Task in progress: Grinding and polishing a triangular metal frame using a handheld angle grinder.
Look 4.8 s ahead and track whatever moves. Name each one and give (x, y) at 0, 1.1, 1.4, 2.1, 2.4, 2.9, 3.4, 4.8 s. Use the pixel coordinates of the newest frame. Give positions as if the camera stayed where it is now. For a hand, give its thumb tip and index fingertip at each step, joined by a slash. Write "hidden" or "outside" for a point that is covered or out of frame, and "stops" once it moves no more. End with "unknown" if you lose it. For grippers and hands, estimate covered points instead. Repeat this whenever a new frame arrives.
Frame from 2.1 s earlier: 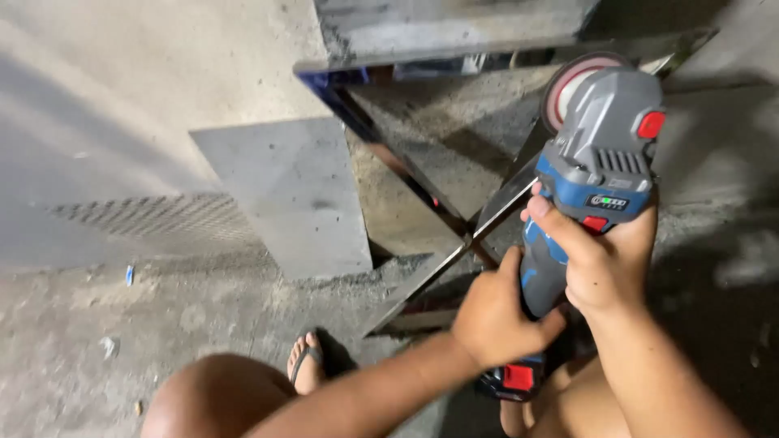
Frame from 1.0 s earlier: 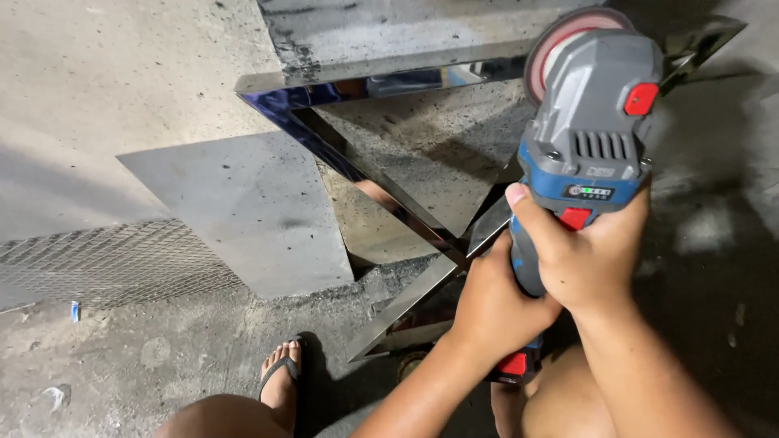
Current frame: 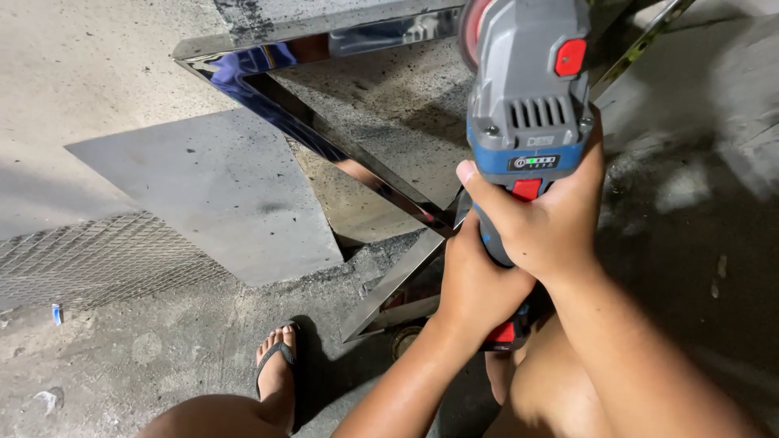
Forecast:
blue and gray cordless angle grinder: (527, 162) (546, 157) (522, 168) (530, 167) (548, 158) (530, 163) (556, 145) (548, 148)
right hand: (470, 163)/(538, 105) (489, 153)/(556, 110) (462, 173)/(532, 105) (469, 168)/(541, 107) (487, 155)/(554, 107) (467, 164)/(541, 105) (490, 141)/(554, 99) (482, 145)/(551, 99)

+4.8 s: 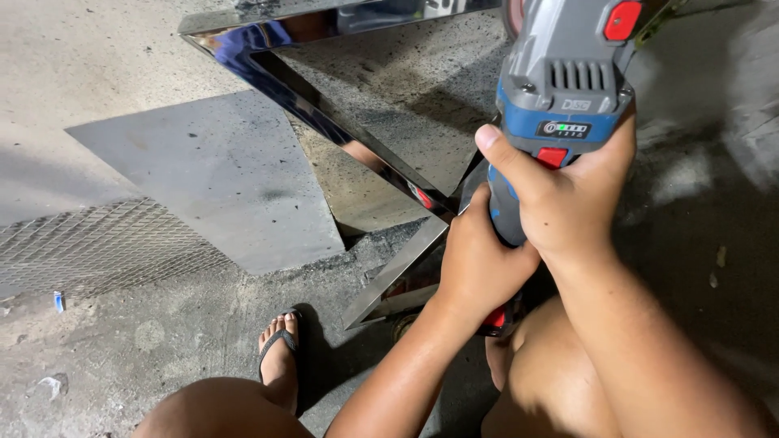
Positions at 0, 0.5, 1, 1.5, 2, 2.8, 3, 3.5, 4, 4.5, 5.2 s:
blue and gray cordless angle grinder: (557, 130) (513, 137) (570, 124) (523, 139) (516, 137) (523, 139) (494, 145) (465, 147) (464, 152) (455, 152) (573, 123)
left hand: (539, 229)/(514, 207) (517, 226)/(492, 191) (542, 228)/(510, 206) (527, 225)/(506, 195) (512, 232)/(489, 201) (511, 232)/(488, 206) (503, 230)/(481, 195) (480, 231)/(460, 197) (484, 232)/(462, 190) (482, 222)/(456, 188) (547, 225)/(509, 202)
right hand: (491, 127)/(563, 79) (447, 143)/(516, 73) (503, 123)/(561, 79) (457, 148)/(532, 71) (448, 137)/(523, 73) (456, 138)/(528, 83) (427, 147)/(508, 75) (399, 156)/(471, 76) (397, 159)/(467, 79) (388, 162)/(446, 80) (504, 125)/(560, 87)

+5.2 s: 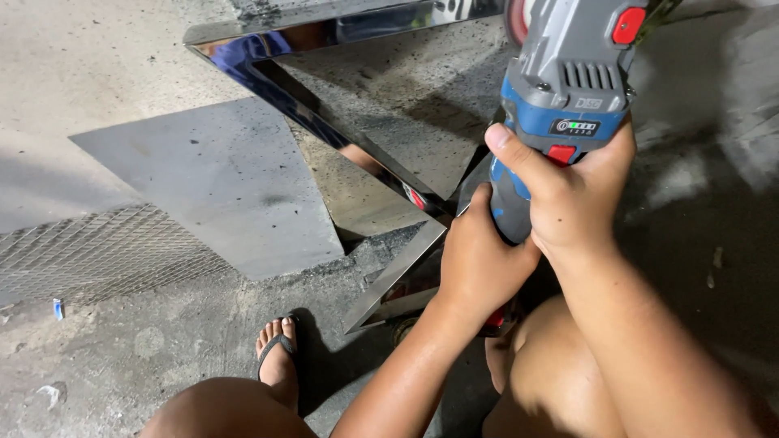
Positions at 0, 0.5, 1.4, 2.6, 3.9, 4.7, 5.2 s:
blue and gray cordless angle grinder: (565, 127) (548, 141) (566, 129) (562, 138) (495, 159) (467, 161) (454, 166)
left hand: (543, 226)/(505, 204) (548, 226)/(526, 192) (545, 226)/(512, 196) (539, 231)/(515, 208) (502, 234)/(487, 203) (476, 240)/(460, 205) (479, 236)/(455, 202)
right hand: (498, 129)/(552, 92) (488, 146)/(546, 88) (502, 129)/(565, 87) (502, 134)/(576, 89) (433, 160)/(509, 90) (401, 165)/(460, 103) (394, 177)/(454, 96)

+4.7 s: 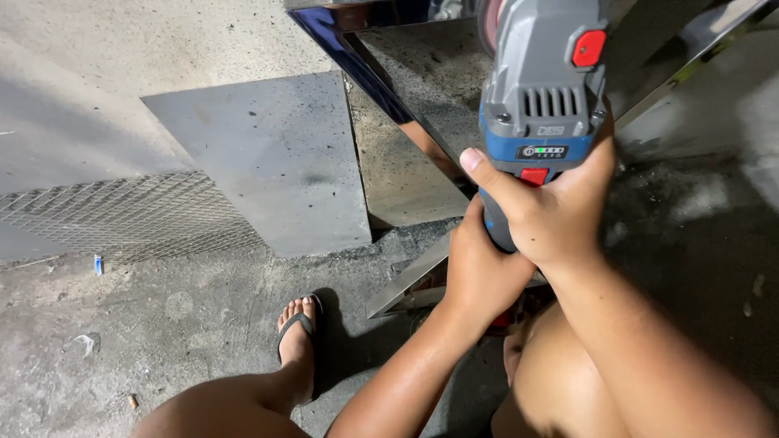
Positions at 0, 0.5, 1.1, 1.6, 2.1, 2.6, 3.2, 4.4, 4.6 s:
blue and gray cordless angle grinder: (537, 152) (523, 156) (514, 153) (554, 149) (518, 153) (529, 154) (517, 153) (513, 155) (516, 147)
left hand: (533, 233)/(516, 198) (538, 230)/(511, 194) (541, 224)/(514, 186) (562, 229)/(536, 193) (548, 221)/(519, 186) (550, 222)/(524, 185) (551, 219)/(519, 179) (537, 226)/(510, 191) (538, 226)/(508, 187)
right hand: (473, 149)/(545, 90) (464, 161)/(538, 83) (455, 161)/(527, 84) (490, 152)/(564, 83) (459, 159)/(533, 77) (471, 158)/(544, 78) (461, 160)/(536, 86) (455, 158)/(532, 81) (457, 150)/(534, 78)

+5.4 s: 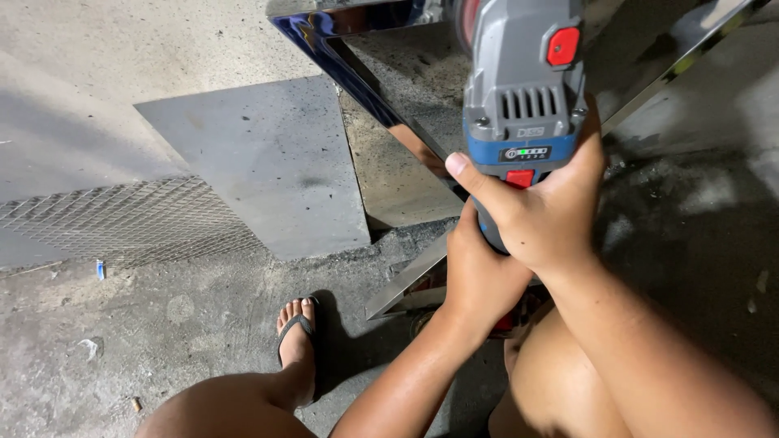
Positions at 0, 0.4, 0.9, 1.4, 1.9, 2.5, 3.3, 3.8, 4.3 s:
blue and gray cordless angle grinder: (520, 153) (475, 161) (539, 141) (490, 145) (473, 150) (476, 149) (560, 137) (561, 138) (530, 152)
left hand: (539, 229)/(514, 193) (517, 213)/(494, 180) (537, 232)/(517, 207) (516, 215)/(492, 180) (509, 212)/(483, 183) (513, 211)/(489, 182) (557, 222)/(534, 196) (556, 221)/(530, 195) (552, 223)/(528, 186)
right hand: (458, 153)/(536, 81) (420, 170)/(486, 80) (475, 140)/(548, 79) (428, 148)/(498, 74) (415, 158)/(491, 72) (420, 157)/(505, 67) (499, 136)/(576, 82) (499, 137)/(579, 76) (474, 154)/(560, 80)

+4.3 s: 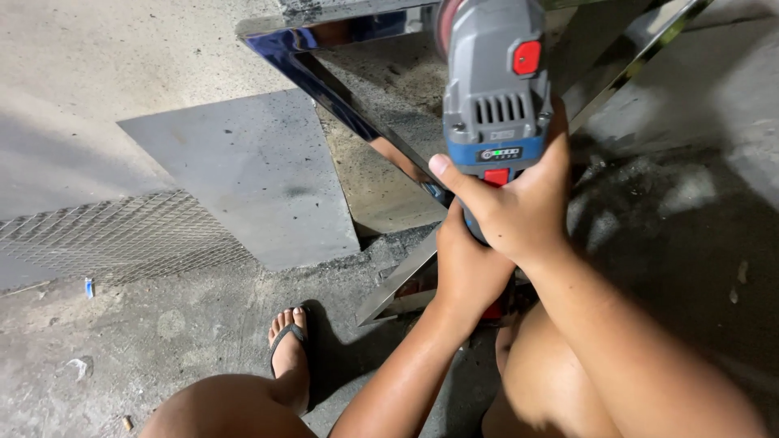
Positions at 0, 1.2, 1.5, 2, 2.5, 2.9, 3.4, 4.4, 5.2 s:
blue and gray cordless angle grinder: (494, 153) (621, 120) (618, 141) (540, 148) (478, 160) (509, 144) (486, 153) (466, 152) (447, 156)
left hand: (520, 220)/(498, 186) (574, 236)/(539, 196) (569, 264)/(521, 219) (527, 244)/(513, 203) (488, 237)/(479, 195) (488, 237)/(479, 203) (498, 232)/(485, 192) (479, 236)/(462, 195) (470, 235)/(453, 193)
right hand: (440, 156)/(514, 85) (562, 122)/(630, 78) (560, 141)/(633, 101) (484, 148)/(569, 103) (425, 150)/(508, 101) (452, 134)/(529, 95) (429, 151)/(511, 93) (405, 147)/(486, 92) (391, 155)/(470, 91)

